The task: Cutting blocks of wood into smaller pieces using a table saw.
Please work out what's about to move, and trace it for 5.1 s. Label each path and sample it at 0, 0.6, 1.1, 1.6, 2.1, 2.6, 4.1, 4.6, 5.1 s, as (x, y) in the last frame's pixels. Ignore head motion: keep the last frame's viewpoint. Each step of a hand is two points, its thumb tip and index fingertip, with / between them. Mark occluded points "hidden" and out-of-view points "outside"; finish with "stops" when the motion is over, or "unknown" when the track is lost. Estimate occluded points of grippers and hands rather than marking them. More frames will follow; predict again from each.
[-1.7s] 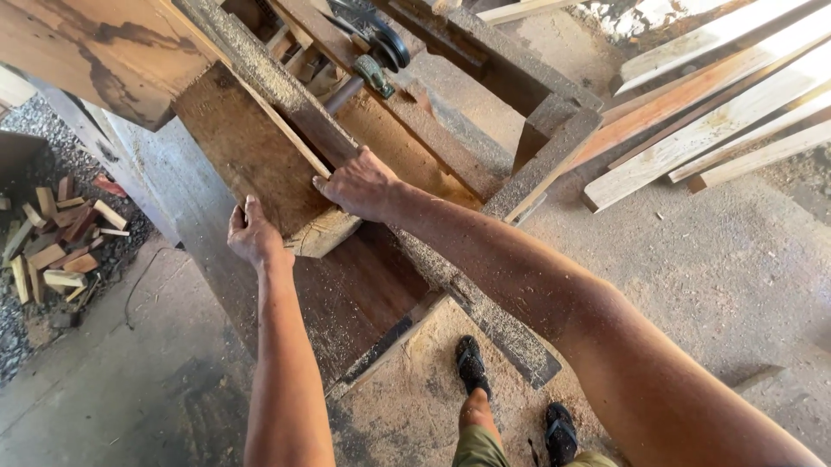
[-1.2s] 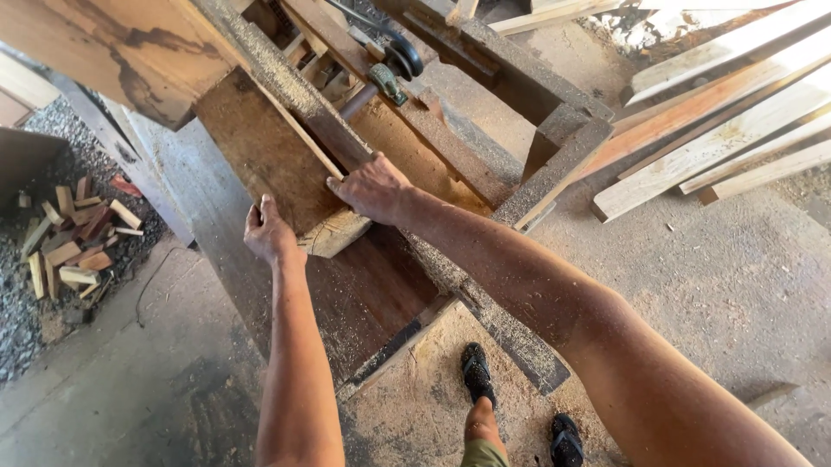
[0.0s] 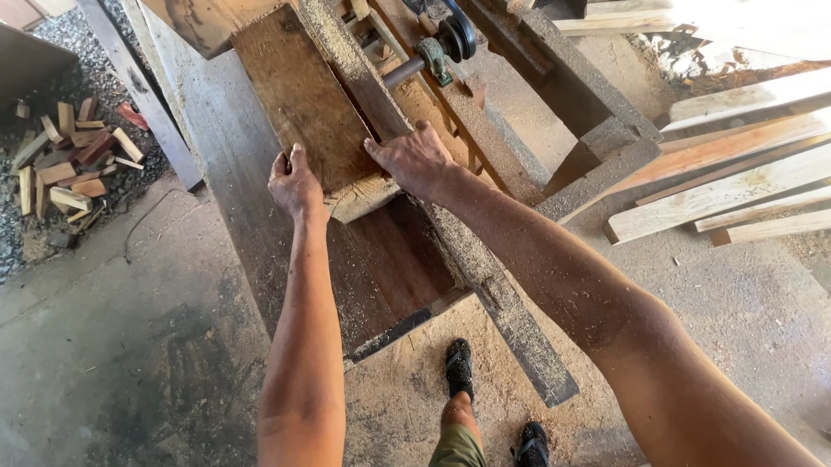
thick rough wooden block: (312, 110) (310, 112) (308, 110) (307, 108) (306, 106) (307, 104) (337, 144) (344, 166) (341, 161)
right hand: (393, 160)/(364, 140) (391, 161)/(363, 137) (388, 154)/(363, 138) (390, 157)/(362, 136) (392, 153)/(361, 132) (383, 153)/(356, 125) (401, 154)/(367, 135) unknown

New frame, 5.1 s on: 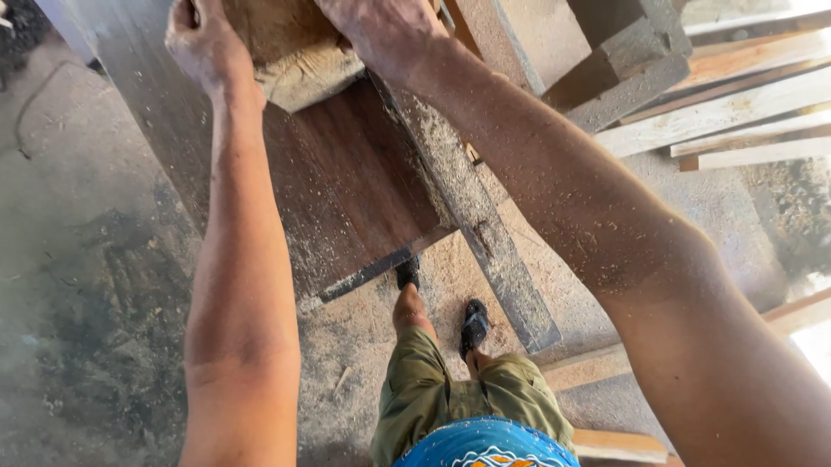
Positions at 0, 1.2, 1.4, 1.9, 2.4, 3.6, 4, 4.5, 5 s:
thick rough wooden block: (288, 32) outside outside outside outside outside outside outside outside

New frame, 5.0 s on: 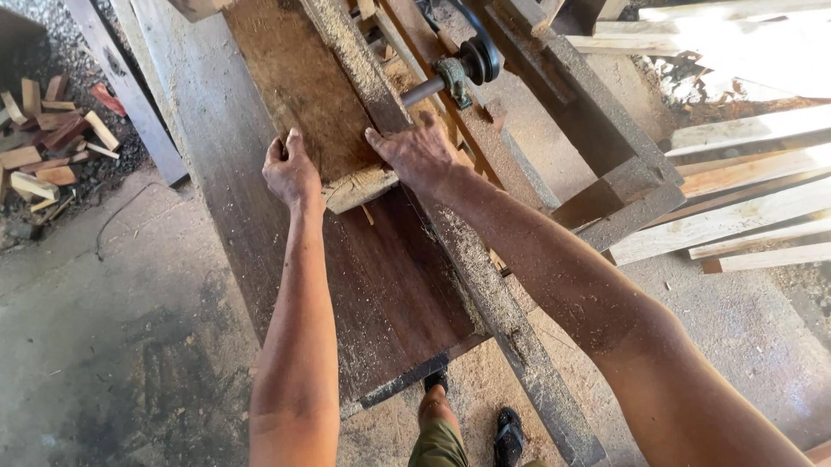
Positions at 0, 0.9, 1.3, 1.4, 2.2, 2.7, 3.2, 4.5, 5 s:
thick rough wooden block: (305, 93) (304, 96) (302, 94) (301, 94) (303, 95) (301, 93) (295, 94) (302, 72) (301, 76)
left hand: (292, 133)/(295, 136) (289, 128)/(290, 130) (289, 129)/(293, 133) (288, 128)/(291, 132) (283, 124)/(284, 129) (285, 127)/(276, 127) (276, 131)/(281, 133) (279, 114)/(284, 114) (277, 108)/(284, 112)
right hand: (394, 153)/(364, 129) (399, 146)/(363, 123) (400, 145)/(363, 120) (399, 145)/(362, 122) (393, 141)/(359, 119) (391, 143)/(358, 119) (381, 137)/(351, 117) (386, 122)/(361, 102) (385, 125)/(358, 102)

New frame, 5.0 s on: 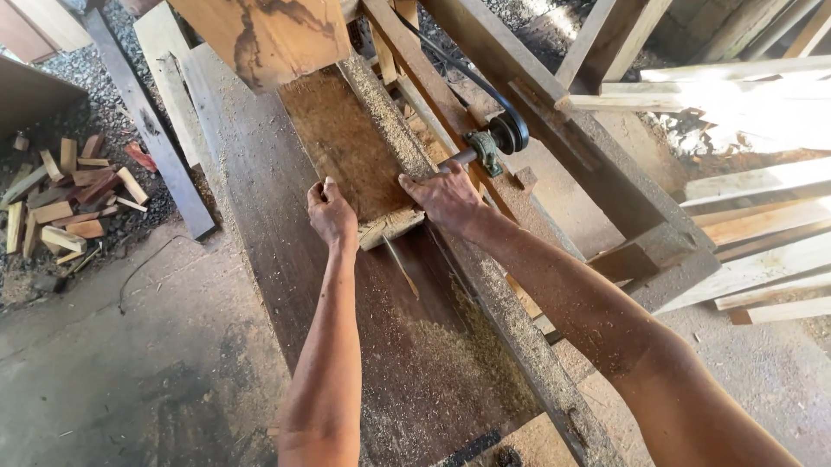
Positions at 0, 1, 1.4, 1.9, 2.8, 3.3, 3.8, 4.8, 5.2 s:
thick rough wooden block: (345, 150) (342, 149) (343, 149) (343, 150) (330, 135) (330, 135) (330, 135) (358, 138) (355, 138)
left hand: (325, 182)/(329, 184) (319, 173)/(324, 176) (314, 171)/(321, 172) (311, 164)/(316, 164) (223, 358)/(215, 337) (130, 405)/(130, 379) (132, 276)/(136, 248) (355, 59)/(375, 65) (354, 69)/(356, 88)
right hand: (424, 196)/(400, 175) (423, 189)/(395, 165) (420, 180)/(396, 163) (413, 165)/(384, 148) (371, 148)/(373, 141) (269, 387)/(269, 380) (205, 336)/(212, 332) (277, 116)/(307, 140) (278, 84)/(314, 116)

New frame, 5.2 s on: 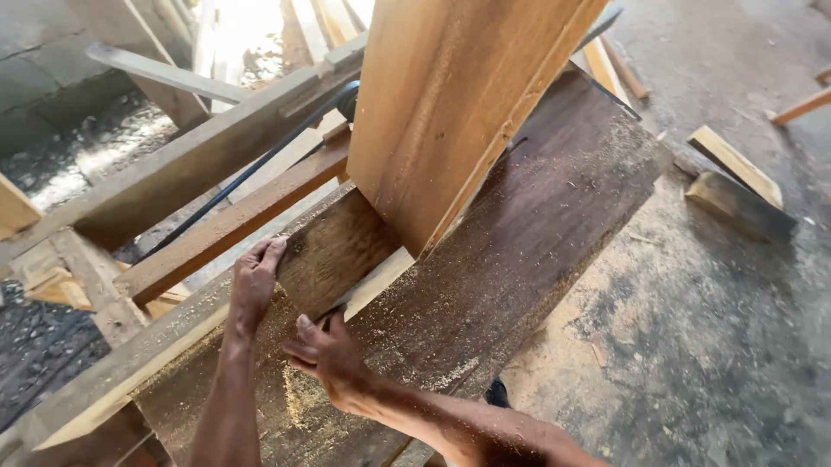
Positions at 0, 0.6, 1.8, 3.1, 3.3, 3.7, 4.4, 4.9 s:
thick rough wooden block: (351, 246) (243, 355) (510, 341) (569, 272) (583, 272) (623, 206) (604, 174) (573, 135)
left hand: (272, 245)/(289, 252) (116, 406)/(131, 392) (440, 377)/(447, 357) (498, 318)/(482, 328) (544, 328)/(527, 341) (615, 274)/(605, 287) (642, 176)/(624, 177) (594, 150)/(570, 182)
right hand: (306, 318)/(328, 296) outside/(207, 444) (588, 258)/(580, 262) (644, 275)/(612, 301) (643, 269)/(629, 306) (715, 180)/(680, 201) (668, 94)/(646, 95) (613, 65)/(592, 67)

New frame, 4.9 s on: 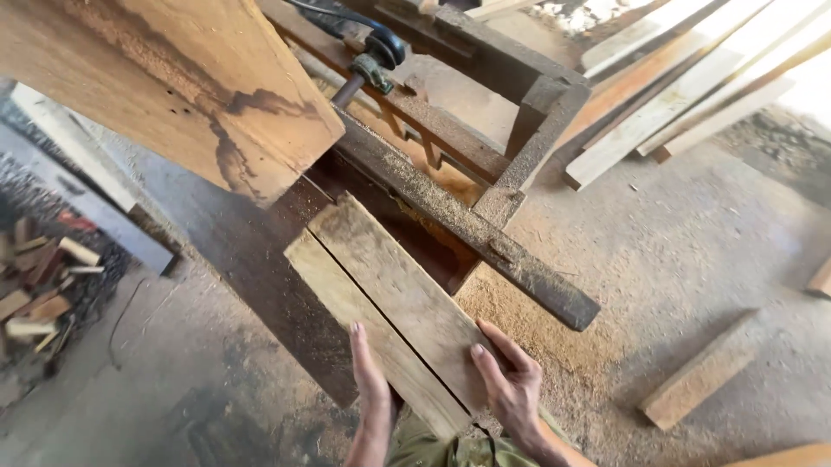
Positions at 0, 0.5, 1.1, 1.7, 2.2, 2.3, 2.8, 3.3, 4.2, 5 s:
thick rough wooden block: (390, 314) (392, 260) (388, 260) (363, 245) (366, 234) (367, 228) (370, 228) (357, 237) (346, 225) (342, 220)
left hand: (355, 333)/(352, 324) (351, 284)/(337, 277) (394, 302)/(364, 302) (381, 289)/(347, 293) (381, 277)/(345, 280) (378, 276)/(345, 281) (371, 281)/(338, 284) (363, 280)/(332, 285) (354, 275)/(326, 277) (343, 274)/(327, 273)
right hand: (480, 354)/(485, 328) (465, 290)/(466, 261) (460, 283)/(457, 241) (422, 265)/(422, 225) (430, 259)/(433, 219) (442, 266)/(444, 230) (462, 298)/(470, 262) (458, 342)/(444, 282) (441, 327)/(435, 271) (432, 321)/(427, 262)

